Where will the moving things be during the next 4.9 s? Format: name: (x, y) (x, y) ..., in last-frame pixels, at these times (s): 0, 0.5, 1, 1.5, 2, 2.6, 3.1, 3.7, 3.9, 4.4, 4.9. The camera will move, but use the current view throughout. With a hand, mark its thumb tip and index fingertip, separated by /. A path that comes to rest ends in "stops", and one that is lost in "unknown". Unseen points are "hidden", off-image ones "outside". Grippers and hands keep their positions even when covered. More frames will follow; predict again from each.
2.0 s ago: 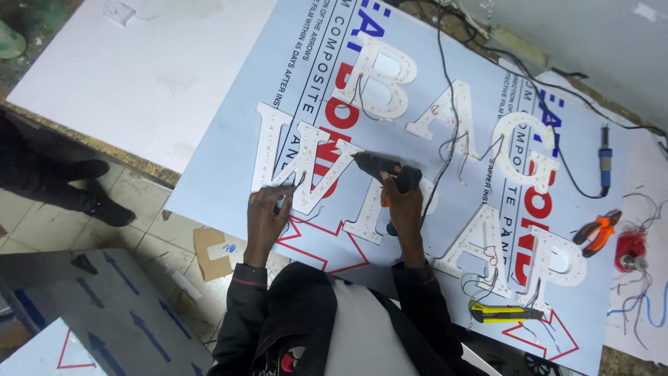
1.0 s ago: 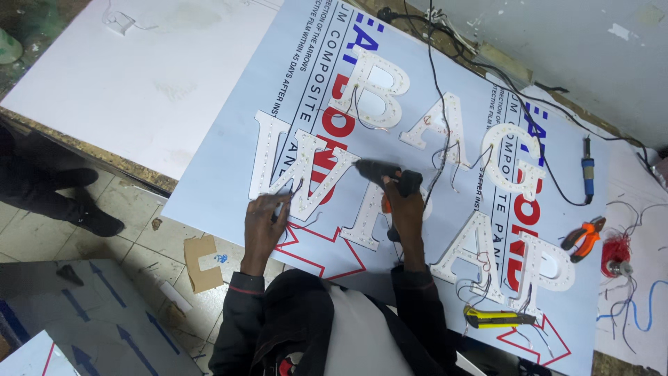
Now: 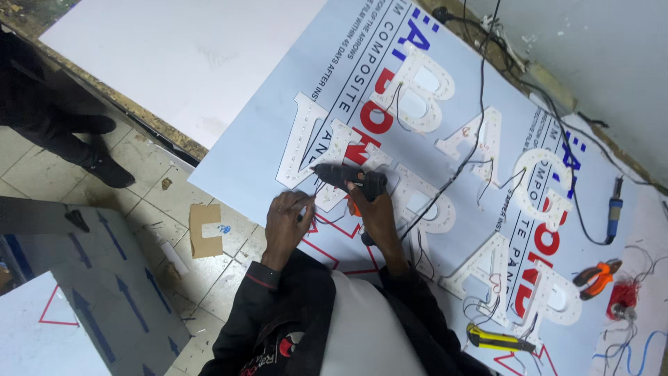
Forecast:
black hot glue gun with orange trigger: (351, 178) (350, 183) (334, 184) (334, 180) (334, 182) (336, 185) (341, 160) (339, 159) (340, 158) (357, 118) (353, 117)
left hand: (314, 206)/(315, 200) (311, 205)/(314, 201) (315, 207)/(309, 216) (313, 205)/(307, 218) (310, 213)/(311, 214) (289, 210)/(271, 184) (293, 213)/(274, 178) (292, 210)/(276, 178) (294, 208)/(278, 177) (290, 204)/(277, 177) (291, 202)/(278, 177)
right hand: (352, 185)/(349, 202) (350, 187)/(345, 204) (333, 193)/(329, 203) (337, 185)/(336, 207) (334, 183)/(337, 203) (335, 188)/(334, 208) (340, 166)/(341, 180) (338, 167)/(342, 171) (339, 168)/(341, 183) (359, 121)/(355, 135) (350, 120)/(350, 131)

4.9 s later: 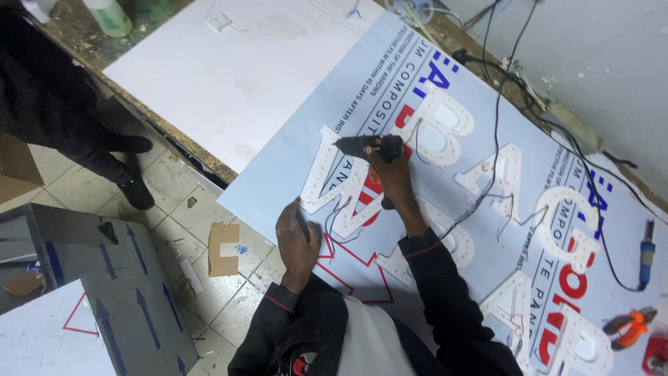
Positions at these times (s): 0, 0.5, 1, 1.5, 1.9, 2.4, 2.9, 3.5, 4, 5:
black hot glue gun with orange trigger: (372, 147) (374, 143) (371, 137) (372, 145) (363, 165) (391, 175) (394, 198) (438, 207) (522, 265) (457, 270)
left hand: (309, 226)/(298, 201) (308, 225)/(298, 202) (308, 223)/(297, 201) (308, 225)/(298, 203) (309, 225)/(297, 203) (307, 223)/(296, 200) (308, 225)/(298, 201) (310, 225)/(301, 202) (316, 222)/(302, 201) (372, 272)/(366, 259)
right hand: (369, 150)/(368, 161) (372, 145)/(370, 156) (368, 138)/(371, 147) (369, 148)/(372, 154) (362, 167)/(363, 182) (394, 177)/(388, 185) (394, 203)/(387, 215) (441, 210)/(431, 215) (515, 265)/(519, 268) (460, 278)/(453, 281)

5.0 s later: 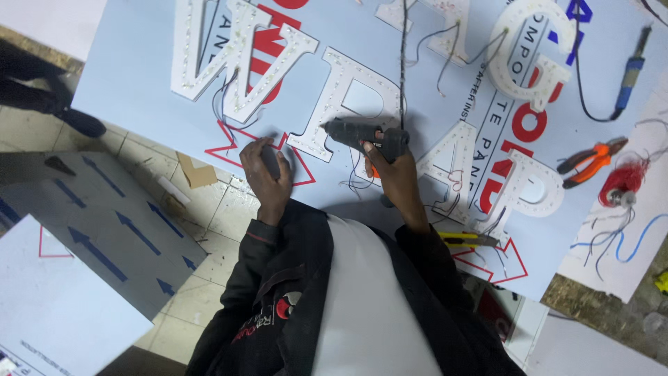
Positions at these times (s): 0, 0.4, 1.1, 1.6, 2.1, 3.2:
black hot glue gun with orange trigger: (367, 135) (378, 142) (355, 152) (428, 156) (414, 149) (426, 175)
right hand: (370, 144)/(364, 149) (377, 148)/(372, 161) (359, 157)/(358, 178) (436, 167)/(434, 155) (416, 157)/(410, 154) (428, 177)/(425, 178)

